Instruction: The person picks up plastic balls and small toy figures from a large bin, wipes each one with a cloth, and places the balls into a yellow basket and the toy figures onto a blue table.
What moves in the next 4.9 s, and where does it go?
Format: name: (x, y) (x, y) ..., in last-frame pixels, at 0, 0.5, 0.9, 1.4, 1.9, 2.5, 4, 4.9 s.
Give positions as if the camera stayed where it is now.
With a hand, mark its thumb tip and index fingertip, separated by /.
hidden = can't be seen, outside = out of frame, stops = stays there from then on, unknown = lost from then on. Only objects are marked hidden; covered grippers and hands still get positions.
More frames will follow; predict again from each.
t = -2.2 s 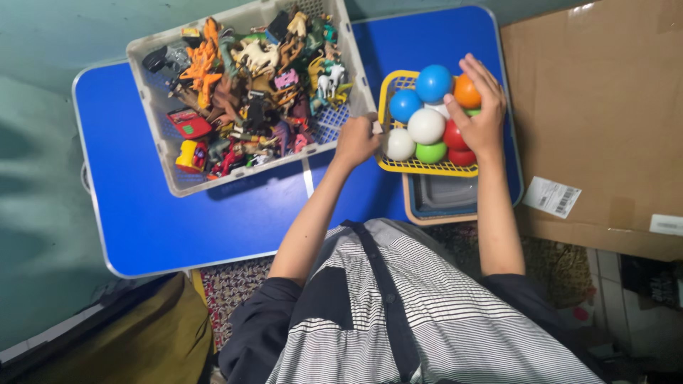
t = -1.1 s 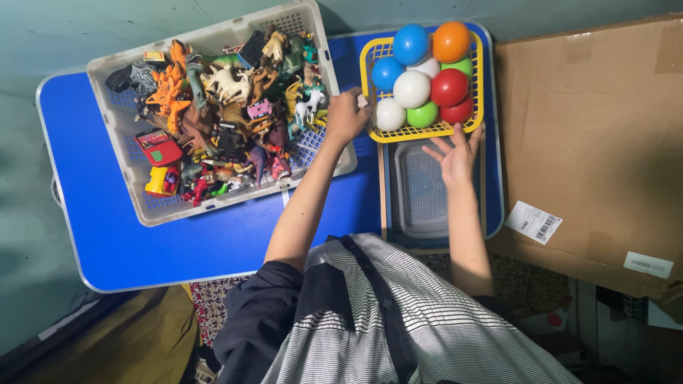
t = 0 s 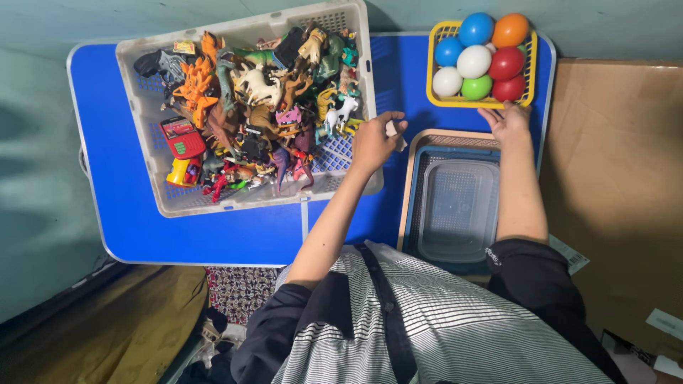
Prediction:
yellow basket of plastic balls: (481, 64) (450, 68) stops
large white lattice bin: (251, 107) (251, 107) (251, 107) (241, 90) (260, 95) (278, 94) (261, 55) (313, 70)
small beige cloth: (395, 133) (389, 137) (319, 163) (269, 201) (255, 212) (197, 211) (31, 135) (81, 132)
heap of assorted toy figures: (251, 109) (251, 109) (251, 109) (237, 96) (252, 101) (264, 95) hidden (272, 121)
left hand: (407, 124)/(402, 116) (400, 125)/(399, 120) (303, 154)/(317, 146) (267, 199)/(270, 192) (252, 214)/(255, 203) (169, 189)/(189, 198) outside/(5, 124) (64, 92)/(97, 115)
right hand: (504, 98)/(502, 91) (526, 89)/(507, 94) (404, 170)/(436, 155) (383, 200)/(393, 191) (397, 197)/(413, 188) (333, 155)/(346, 139) (349, 118)/(349, 88) (356, 112)/(382, 116)

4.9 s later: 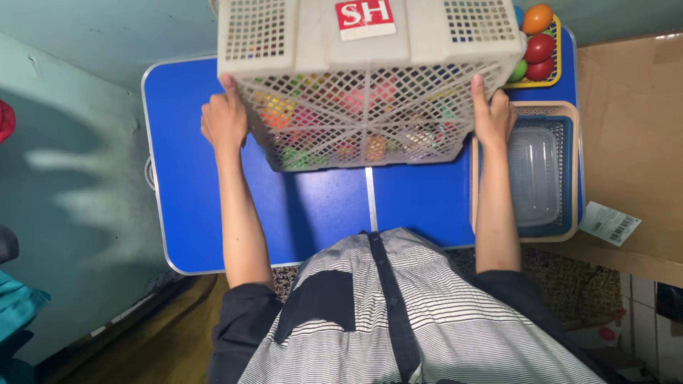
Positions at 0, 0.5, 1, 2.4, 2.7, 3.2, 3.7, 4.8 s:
large white lattice bin: (368, 85) (372, 90) (372, 104) (332, 132) (321, 119) (324, 127) (326, 133) (128, 213)
small beige cloth: (222, 117) (235, 118) hidden hidden hidden (166, 224) (154, 206) (80, 307)
left hand: (229, 76)/(234, 104) (246, 104)/(245, 101) (245, 121)/(259, 132) (220, 181)/(231, 187) (202, 184)/(204, 180) (235, 249)/(172, 191) (228, 208)/(172, 184) (87, 274)/(75, 273)
right hand: (476, 79)/(482, 91) (481, 114)/(472, 100) (471, 140)/(455, 137) (477, 158)/(471, 146) (467, 138)/(460, 124) (461, 119)/(448, 112) (481, 122)/(464, 111) (183, 128)/(170, 118)

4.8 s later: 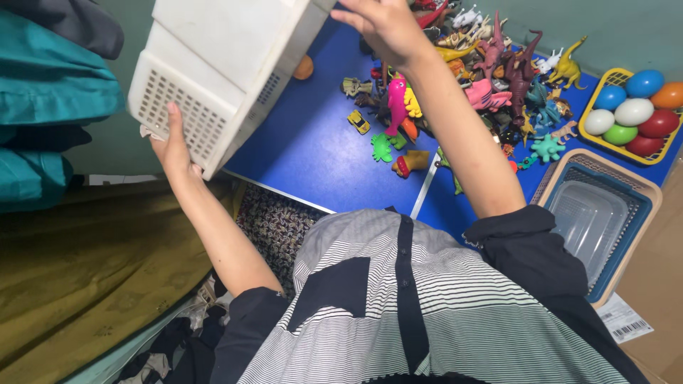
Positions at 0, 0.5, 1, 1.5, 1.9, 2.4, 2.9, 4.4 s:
large white lattice bin: (224, 69) (255, 63) (252, 65) (251, 65) (242, 61) stops
small beige cloth: (149, 132) hidden hidden hidden (184, 116) hidden hidden (399, 155)
small dark grey animal figure: hidden hidden (294, 13) (294, 13) (294, 13) (277, 7) (263, 13) (424, 135)
left hand: (172, 103)/(155, 99) (147, 97)/(167, 83) (200, 116)/(183, 107) (209, 130)/(206, 139) (198, 113)/(176, 113) (281, 38)/(264, 19) (265, 37)/(251, 29) (411, 157)/(409, 147)
right hand: outside (389, 99)/(381, 85) (429, 119)/(420, 106) (447, 134)/(438, 122) (449, 132)/(441, 120) (467, 139)/(461, 129) (475, 147)/(471, 139) (537, 219)/(553, 217)

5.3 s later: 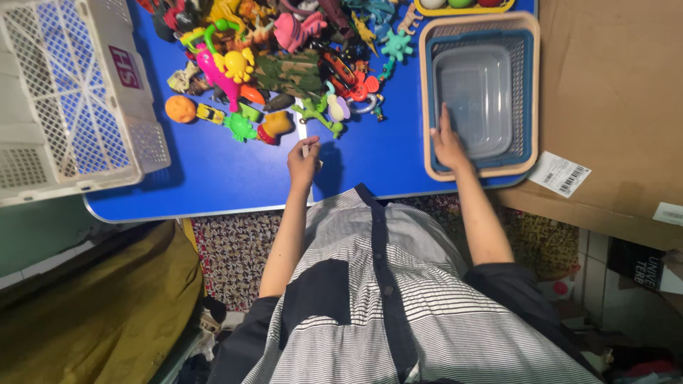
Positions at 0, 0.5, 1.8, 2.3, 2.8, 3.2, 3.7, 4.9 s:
small beige cloth: (306, 150) (306, 152) hidden hidden (259, 143) (221, 186) hidden hidden
clear plastic container: (474, 101) (475, 87) (336, 160) (337, 163) (314, 171) (314, 171) (335, 164) (359, 168)
blue mesh basket: (480, 101) (480, 101) (458, 74) (453, 79) (434, 65) (250, 118) (220, 186) (237, 166)
beige mesh basket: (480, 96) (457, 85) stops
left hand: (317, 144)/(317, 140) (317, 145)/(317, 141) (296, 161)/(287, 163) (295, 174)/(287, 160) (268, 136)/(261, 121) (205, 168)/(193, 163) (179, 233)/(173, 231) (201, 208)/(186, 215)
right hand: (433, 129)/(446, 104) (437, 112)/(442, 99) (406, 119)/(413, 111) (414, 122)/(419, 115) (410, 132)/(399, 114) (294, 182)/(275, 173) (335, 174)/(327, 158) (324, 163)/(322, 153)

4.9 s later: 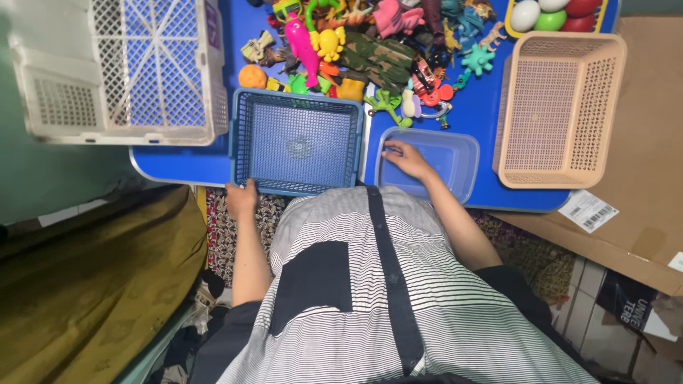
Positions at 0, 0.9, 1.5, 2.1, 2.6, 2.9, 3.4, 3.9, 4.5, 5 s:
small beige cloth: hidden (350, 112) (348, 110) (328, 102) (389, 66) (426, 90) (360, 98) (384, 81) (391, 86) (394, 81)
beige mesh basket: (560, 111) (553, 115) (547, 118) stops
pastel butterfly rattle with teal ring: (415, 106) (415, 106) (415, 106) (414, 89) (446, 64) (471, 69) (457, 68) (454, 56) (471, 52) (457, 92)
left hand: (253, 179)/(235, 185) (348, 107)/(349, 87) (351, 117)/(341, 93) (333, 106)/(330, 94) (383, 81)/(383, 56) (420, 125)/(428, 73) (387, 97)/(378, 89) (395, 92)/(397, 66) (397, 97)/(404, 70) (395, 91)/(382, 93)
right hand: (386, 154)/(384, 144) (490, 137)/(497, 129) (403, 54)/(404, 53) (408, 110)/(418, 92) (449, 85)/(450, 81) (457, 96)/(429, 89) (420, 86)/(412, 91) (415, 84)/(408, 98) (412, 86)/(410, 99) (398, 97)/(401, 107)

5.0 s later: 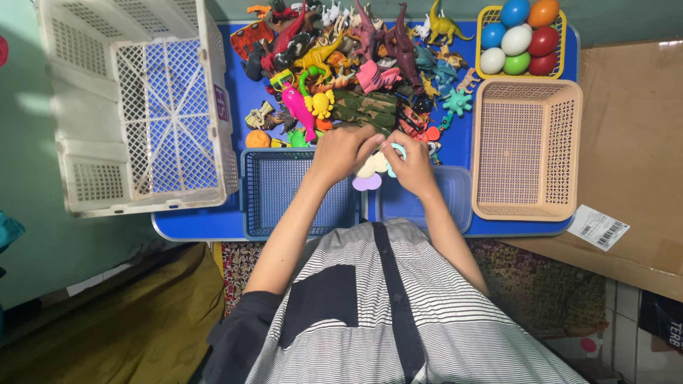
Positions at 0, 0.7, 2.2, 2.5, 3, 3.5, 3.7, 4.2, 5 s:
small beige cloth: (375, 130) (379, 123) (366, 148) (370, 140) (371, 141) (361, 156) (327, 120) (353, 111) (383, 129)
pastel butterfly rattle with teal ring: (375, 164) (391, 132) (386, 136) (400, 132) (400, 129) (374, 128) (378, 133) (381, 128) (386, 143)
left hand: (378, 138)/(369, 140) (366, 122)/(365, 109) (377, 131)/(378, 140) (383, 137)/(383, 133) (387, 143)/(384, 131) (337, 127)/(353, 126) (328, 123)/(336, 116) (355, 114)/(346, 100) (374, 138)/(381, 114)
right hand: (382, 142)/(387, 150) (407, 124)/(403, 133) (408, 132)/(404, 139) (421, 132)/(415, 137) (422, 131)/(416, 135) (393, 126)/(391, 129) (397, 128)/(385, 127) (392, 127)/(378, 131) (415, 126)/(378, 138)

